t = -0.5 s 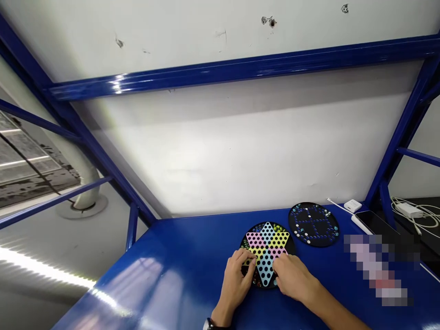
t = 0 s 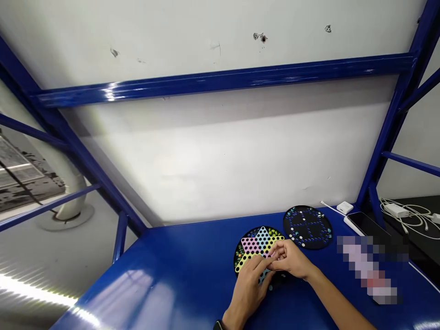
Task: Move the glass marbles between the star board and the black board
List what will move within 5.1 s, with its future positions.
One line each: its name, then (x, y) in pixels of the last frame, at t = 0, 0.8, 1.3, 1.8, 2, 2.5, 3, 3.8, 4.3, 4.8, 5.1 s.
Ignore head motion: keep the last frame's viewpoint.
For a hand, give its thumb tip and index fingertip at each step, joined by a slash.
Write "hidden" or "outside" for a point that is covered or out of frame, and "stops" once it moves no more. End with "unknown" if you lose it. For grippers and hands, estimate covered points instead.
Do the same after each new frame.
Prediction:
glass marbles: hidden hidden hidden (283, 273) (290, 238) hidden hidden hidden hidden hidden hidden
glass marbles: hidden hidden hidden hidden hidden hidden hidden hidden hidden (239, 276) (273, 240)
left hand: (271, 270)/(275, 263) (284, 261)/(288, 262) (280, 274)/(286, 270) (283, 270)/(284, 268) (287, 238)/(289, 238) (265, 244)/(270, 245) (244, 276)/(245, 278) (241, 280)/(239, 279) (242, 279)/(242, 283) (241, 274)/(242, 276) (279, 240)/(281, 240)
right hand: (269, 267)/(270, 256) (269, 282)/(279, 294) (280, 255)/(289, 270) (290, 237)/(291, 254) (296, 236)/(294, 249) (283, 240)/(282, 238) (274, 256)/(273, 239) stops

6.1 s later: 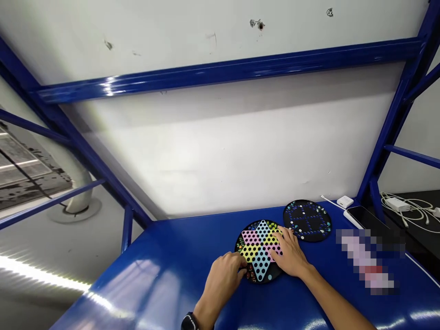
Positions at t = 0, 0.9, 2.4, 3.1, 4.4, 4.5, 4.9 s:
glass marbles: hidden hidden (241, 266) hidden (282, 218) hidden hidden
left hand: (242, 270)/(245, 269) (246, 277)/(245, 270) (247, 267)/(247, 264) (247, 274)/(249, 270) (287, 219)/(289, 218) (279, 217)/(282, 217) (250, 276)/(252, 277)

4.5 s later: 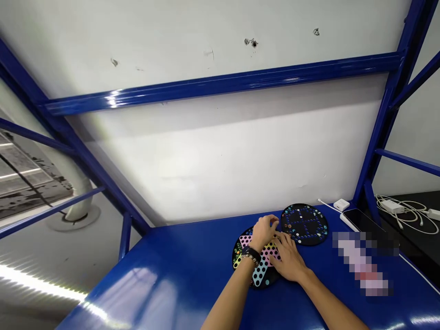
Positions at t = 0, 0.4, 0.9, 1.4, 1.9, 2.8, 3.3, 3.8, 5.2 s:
left hand: (277, 221)/(279, 221) (248, 282)/(250, 283) (252, 258)/(252, 265) (293, 226)/(296, 223) (236, 247)/(240, 241) (233, 248)/(237, 247) (235, 249)/(240, 252) (234, 257)/(241, 256) (235, 250)/(239, 249)

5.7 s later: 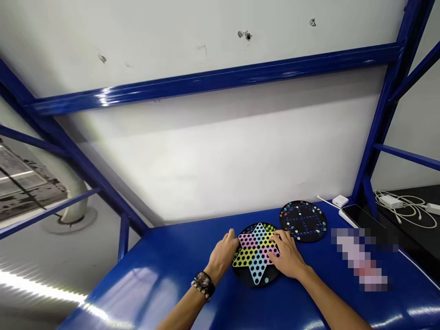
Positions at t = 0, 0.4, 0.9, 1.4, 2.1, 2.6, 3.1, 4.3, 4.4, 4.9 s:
left hand: (231, 244)/(236, 247) (283, 217)/(284, 218) (261, 219)/(267, 218) (231, 254)/(240, 251) (233, 250)/(239, 253) unknown

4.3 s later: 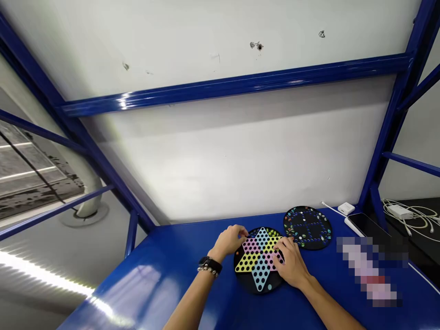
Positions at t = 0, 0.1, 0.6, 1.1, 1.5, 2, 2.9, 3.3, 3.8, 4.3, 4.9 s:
left hand: (245, 237)/(249, 236) (237, 250)/(242, 247) (243, 241)/(246, 244) (284, 223)/(286, 223) (258, 222)/(262, 221) (253, 236)/(253, 236) (258, 232)/(254, 226) (252, 234)/(252, 232) (251, 234)/(256, 234) (253, 232)/(256, 230) (300, 231)/(303, 226)
right hand: (277, 254)/(274, 253) (277, 254)/(274, 253) (277, 255)/(274, 254) (278, 255)/(273, 249) (277, 256)/(274, 254) (277, 255)/(274, 254) (277, 256)/(275, 253) (277, 255)/(274, 254) (277, 256)/(274, 253) (276, 256)/(274, 254) (278, 258)/(271, 244)

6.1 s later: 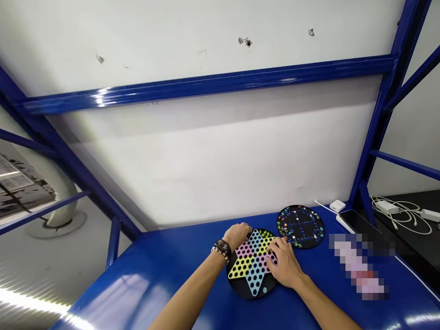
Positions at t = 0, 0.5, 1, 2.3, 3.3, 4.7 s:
left hand: (246, 240)/(250, 236) (244, 234)/(247, 240) (246, 234)/(246, 237) (303, 238)/(306, 234) (269, 233)/(269, 231) (271, 234)/(265, 230)
right hand: (271, 258)/(268, 256) (270, 257)/(268, 256) (270, 257)/(268, 256) (271, 262)/(267, 251) (274, 251)/(271, 247) (273, 252)/(271, 249)

